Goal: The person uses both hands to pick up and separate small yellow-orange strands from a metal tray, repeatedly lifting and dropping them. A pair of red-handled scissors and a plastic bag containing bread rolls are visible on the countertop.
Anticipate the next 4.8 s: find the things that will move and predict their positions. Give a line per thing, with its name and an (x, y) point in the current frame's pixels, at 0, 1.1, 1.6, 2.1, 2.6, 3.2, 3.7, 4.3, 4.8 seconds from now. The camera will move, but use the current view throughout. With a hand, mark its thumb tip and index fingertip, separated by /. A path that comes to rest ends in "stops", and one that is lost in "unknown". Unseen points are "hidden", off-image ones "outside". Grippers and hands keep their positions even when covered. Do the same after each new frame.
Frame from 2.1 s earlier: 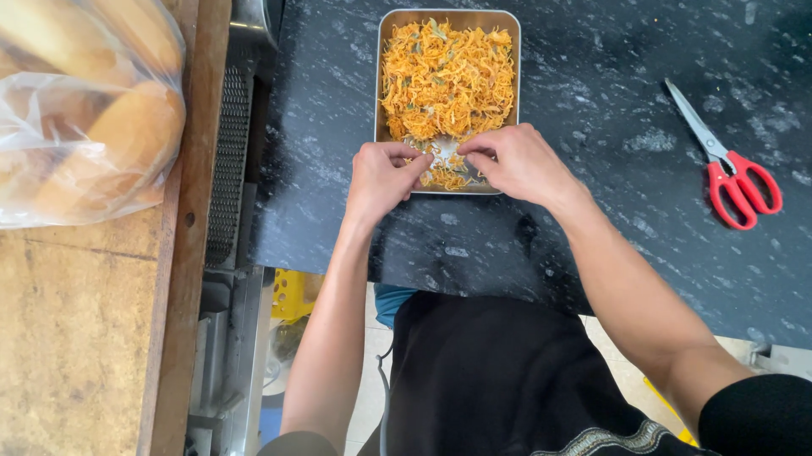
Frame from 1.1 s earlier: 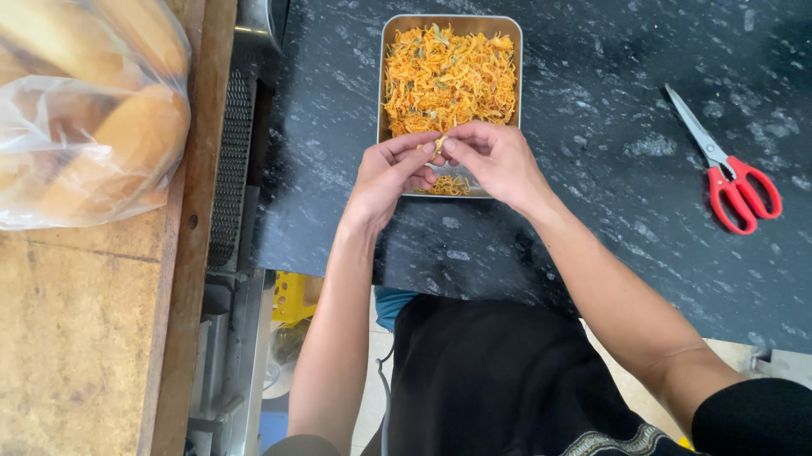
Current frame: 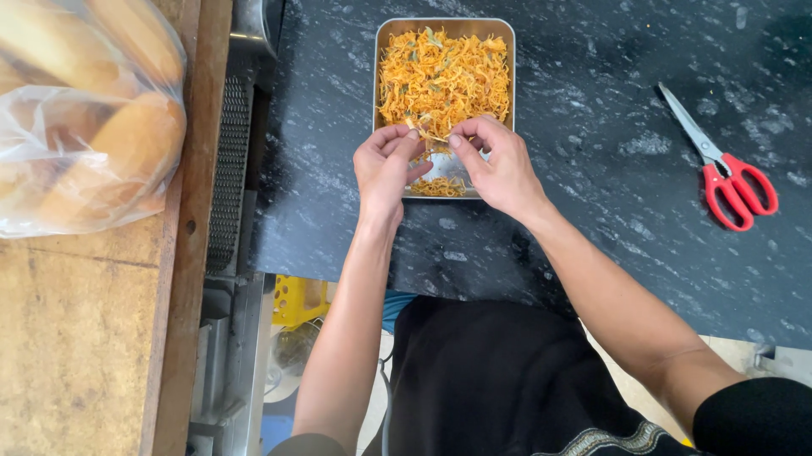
small clump of yellow-orange strands: (429, 134) (404, 125) (450, 146) (438, 147) (448, 148) (438, 142) stops
left hand: (412, 132)/(413, 129) (396, 124)/(396, 119) (442, 151)/(445, 149) (430, 143)/(433, 145) (441, 151)/(439, 146) (426, 140)/(427, 141) (440, 145)/(436, 143) (427, 144)/(425, 143) (438, 145)/(435, 144)
right hand: (453, 140)/(455, 135) (460, 140)/(459, 145) (449, 158)/(456, 151) (456, 150)/(451, 142) (453, 152)/(456, 143) (454, 149)/(456, 139) (452, 144)/(455, 136) (460, 143)/(460, 135) (450, 146)/(453, 138)

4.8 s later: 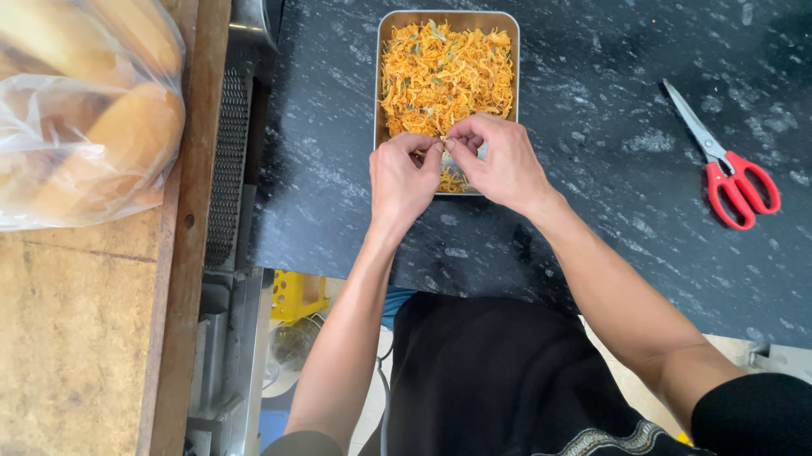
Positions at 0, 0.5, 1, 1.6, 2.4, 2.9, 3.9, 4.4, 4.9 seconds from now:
small clump of yellow-orange strands: (443, 141) (420, 147) (435, 148) (445, 151) (445, 142) (443, 142) (437, 140) (408, 129) (426, 133)
left hand: (438, 144)/(435, 143) (410, 145)/(407, 142) (427, 157)/(429, 119) (440, 165)/(436, 123) (443, 151)/(441, 139) (436, 145)/(436, 141) (422, 141)/(428, 138) (402, 131)/(409, 125) (415, 133)/(421, 127)
right hand: (451, 145)/(453, 137) (470, 138)/(473, 130) (460, 154)/(457, 145) (453, 145)/(453, 141) (454, 149)/(454, 140) (455, 145)/(456, 140) (454, 139)/(456, 134) (468, 141)/(468, 141) (448, 141)/(450, 140)

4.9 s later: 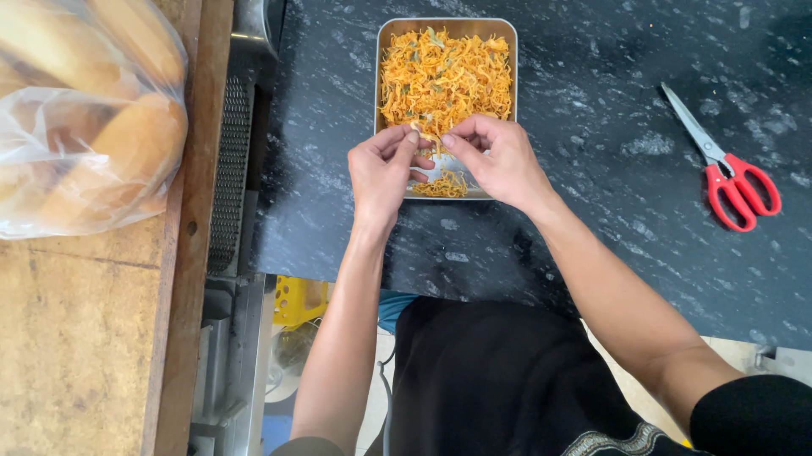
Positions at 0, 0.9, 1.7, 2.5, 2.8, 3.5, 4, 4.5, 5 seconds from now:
small clump of yellow-orange strands: (425, 134) (426, 127) (426, 127) (441, 150) (417, 142) (439, 135) (436, 141) (414, 149) (446, 142)
left hand: (414, 134)/(420, 128) (419, 132)/(425, 123) (427, 134)/(424, 128) (434, 152)/(423, 123) (408, 142)/(397, 121) (429, 147)/(434, 143) (431, 148)/(434, 148) (398, 140)/(402, 140) (438, 147)/(441, 143)
right hand: (447, 142)/(449, 141) (442, 144)/(437, 143) (440, 153)/(441, 149) (450, 159)/(447, 153) (455, 166)/(459, 159) (448, 143)/(445, 140) (443, 144)/(442, 141) (470, 127)/(466, 127) (454, 143)/(450, 145)

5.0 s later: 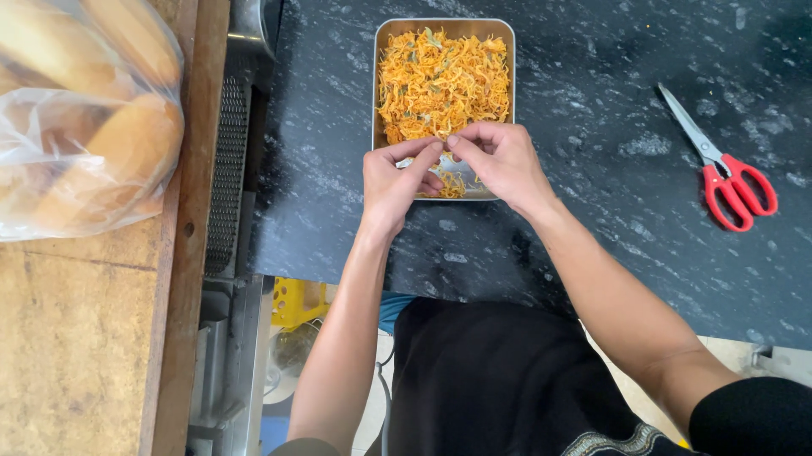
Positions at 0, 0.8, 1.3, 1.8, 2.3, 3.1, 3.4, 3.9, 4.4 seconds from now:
small clump of yellow-orange strands: (445, 142) (412, 149) (437, 152) (440, 154) (435, 148) (438, 143) (439, 145) stops
left hand: (437, 147)/(440, 143) (404, 143)/(407, 140) (433, 155)/(438, 156) (437, 154)/(438, 160) (419, 150)/(421, 129) (435, 152)/(441, 151) (436, 152)/(443, 150) (418, 144)/(424, 142) (433, 148)/(437, 147)
right hand: (453, 142)/(449, 144) (474, 130)/(475, 129) (447, 151)/(446, 140) (450, 154)/(449, 146) (457, 165)/(451, 153) (446, 146)/(447, 142) (445, 148)/(450, 146) (461, 146)/(464, 142) (451, 150)/(450, 141)

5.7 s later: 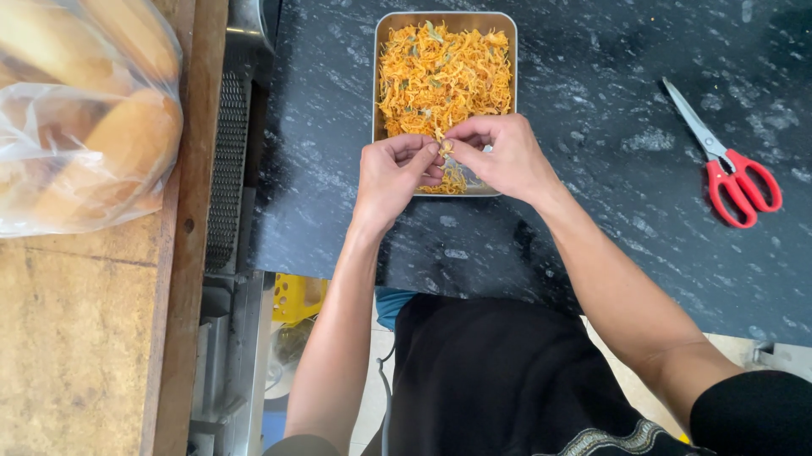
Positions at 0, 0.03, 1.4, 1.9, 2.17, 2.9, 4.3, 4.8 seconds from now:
left hand: (435, 144)/(440, 145) (435, 144)/(440, 145) (433, 145)/(440, 144) (427, 140)/(431, 141) (405, 137)/(409, 137) (439, 143)/(438, 139) (415, 134)/(419, 132) (408, 136)/(413, 135)

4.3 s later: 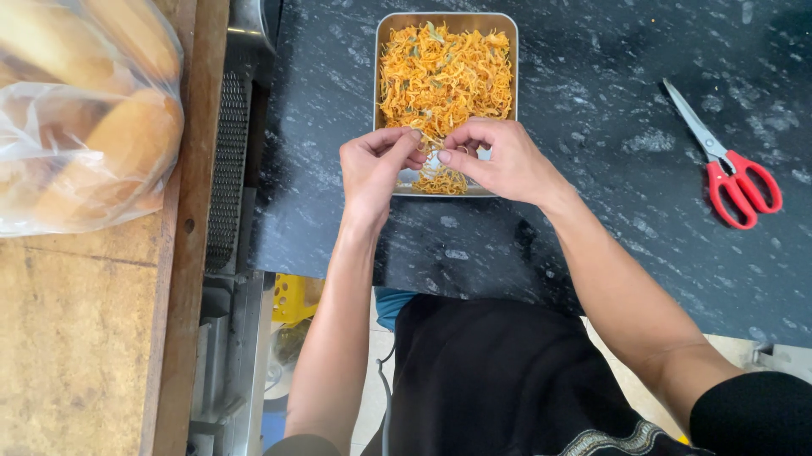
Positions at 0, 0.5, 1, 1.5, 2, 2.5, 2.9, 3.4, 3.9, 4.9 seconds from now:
left hand: (414, 134)/(419, 132) (408, 136)/(412, 135) (437, 147)/(440, 147) (418, 142)/(422, 142) (424, 147)/(431, 147) (424, 147)/(432, 146) (431, 152)/(436, 151) (423, 149)/(429, 146) (418, 150)/(425, 149) (428, 143)/(434, 138)
right hand: (443, 159)/(446, 149) (456, 148)/(452, 143) (452, 147)/(450, 138) (461, 136)/(460, 134) (451, 142)/(453, 137) (448, 149)/(447, 140) (452, 145)/(455, 138) (446, 150)/(445, 140) (465, 132)/(467, 127) (449, 146)/(452, 141)

